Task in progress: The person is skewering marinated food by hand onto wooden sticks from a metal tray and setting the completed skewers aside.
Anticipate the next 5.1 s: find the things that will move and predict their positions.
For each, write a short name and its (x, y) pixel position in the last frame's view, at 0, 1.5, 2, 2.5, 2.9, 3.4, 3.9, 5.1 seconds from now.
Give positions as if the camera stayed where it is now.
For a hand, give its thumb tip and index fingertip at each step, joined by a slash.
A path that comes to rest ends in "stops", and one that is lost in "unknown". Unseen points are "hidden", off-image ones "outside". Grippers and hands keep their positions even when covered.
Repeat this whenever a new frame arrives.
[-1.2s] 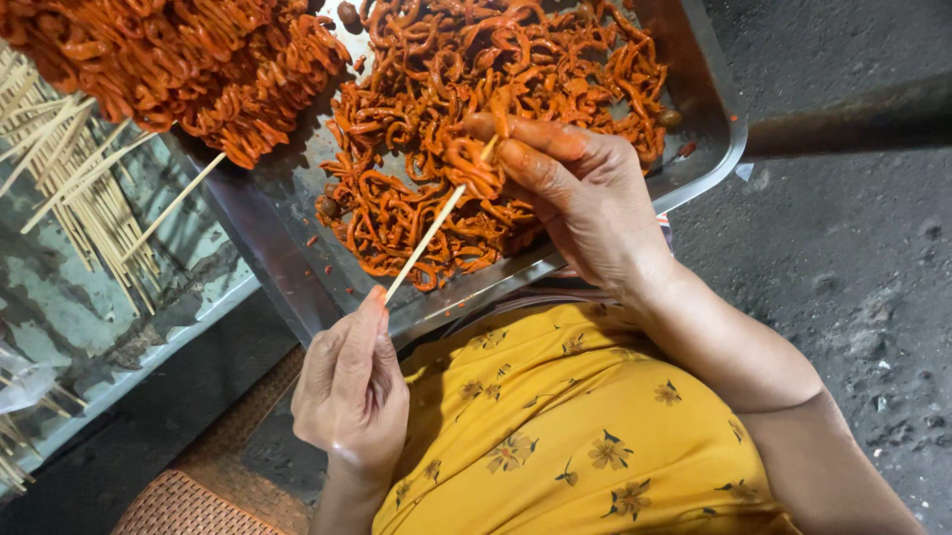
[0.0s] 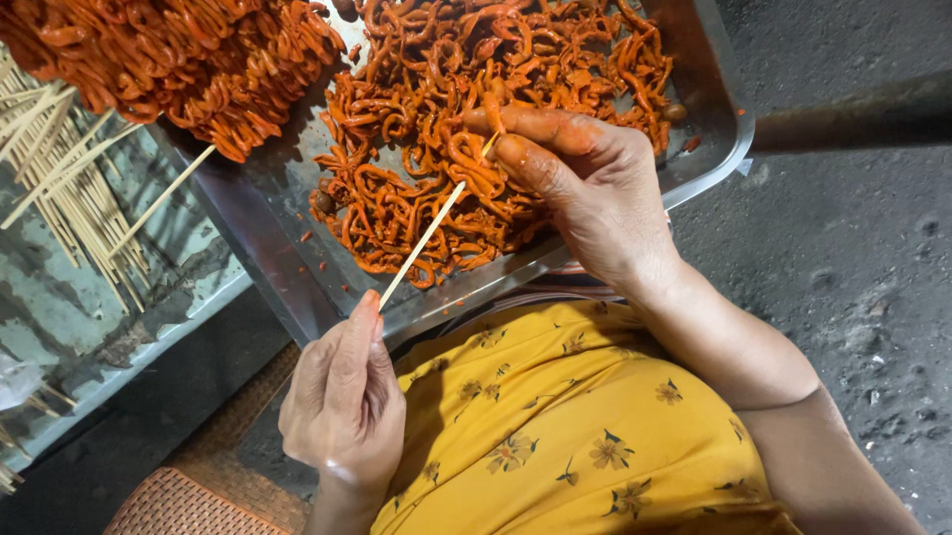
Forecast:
orange marinated intestine strand: (476, 160) (470, 172) (475, 171) (484, 175) (491, 168) (494, 175) (492, 175) (474, 167)
right hand: (508, 151)/(489, 120) (533, 143)/(533, 128) (518, 151)/(494, 127) (524, 157)/(511, 129) (535, 135)/(509, 115) (527, 167)/(523, 136) (521, 174)/(522, 148) (537, 131)/(527, 106)

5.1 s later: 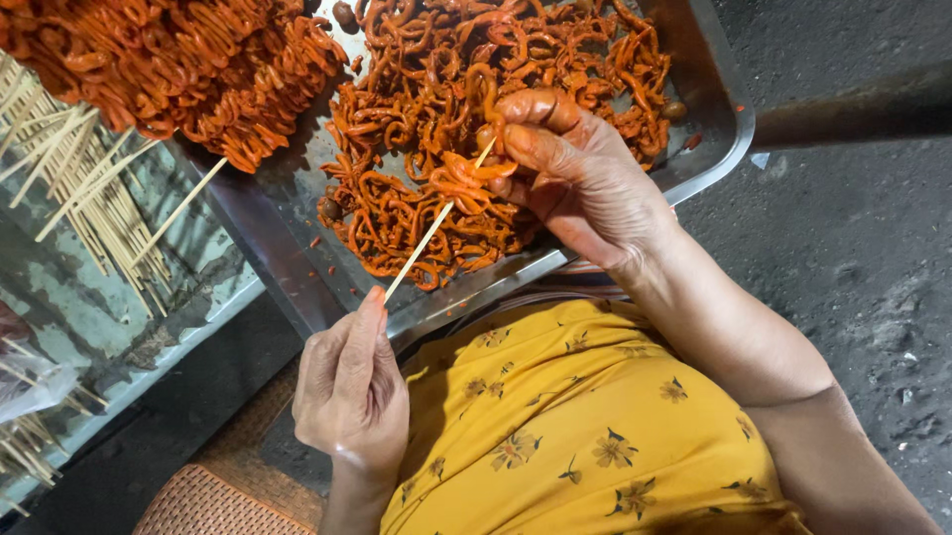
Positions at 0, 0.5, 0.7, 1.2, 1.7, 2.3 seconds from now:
wooden skewer: (439, 220) (436, 224) (442, 223) (441, 228) (435, 245) (442, 249)
orange marinated intestine strand: (469, 172) (472, 174) (473, 173) (477, 179) (471, 182) (486, 203)
left hand: (380, 311)/(371, 292) (377, 312)/(367, 295) (378, 316)/(371, 296) (372, 317)/(368, 296) (369, 327)/(364, 307) (364, 330)/(359, 306)
right hand: (529, 136)/(519, 111) (534, 137)/(521, 114) (526, 141)/(523, 112) (532, 141)/(532, 122) (508, 178)/(514, 152) (513, 191)/(486, 132)

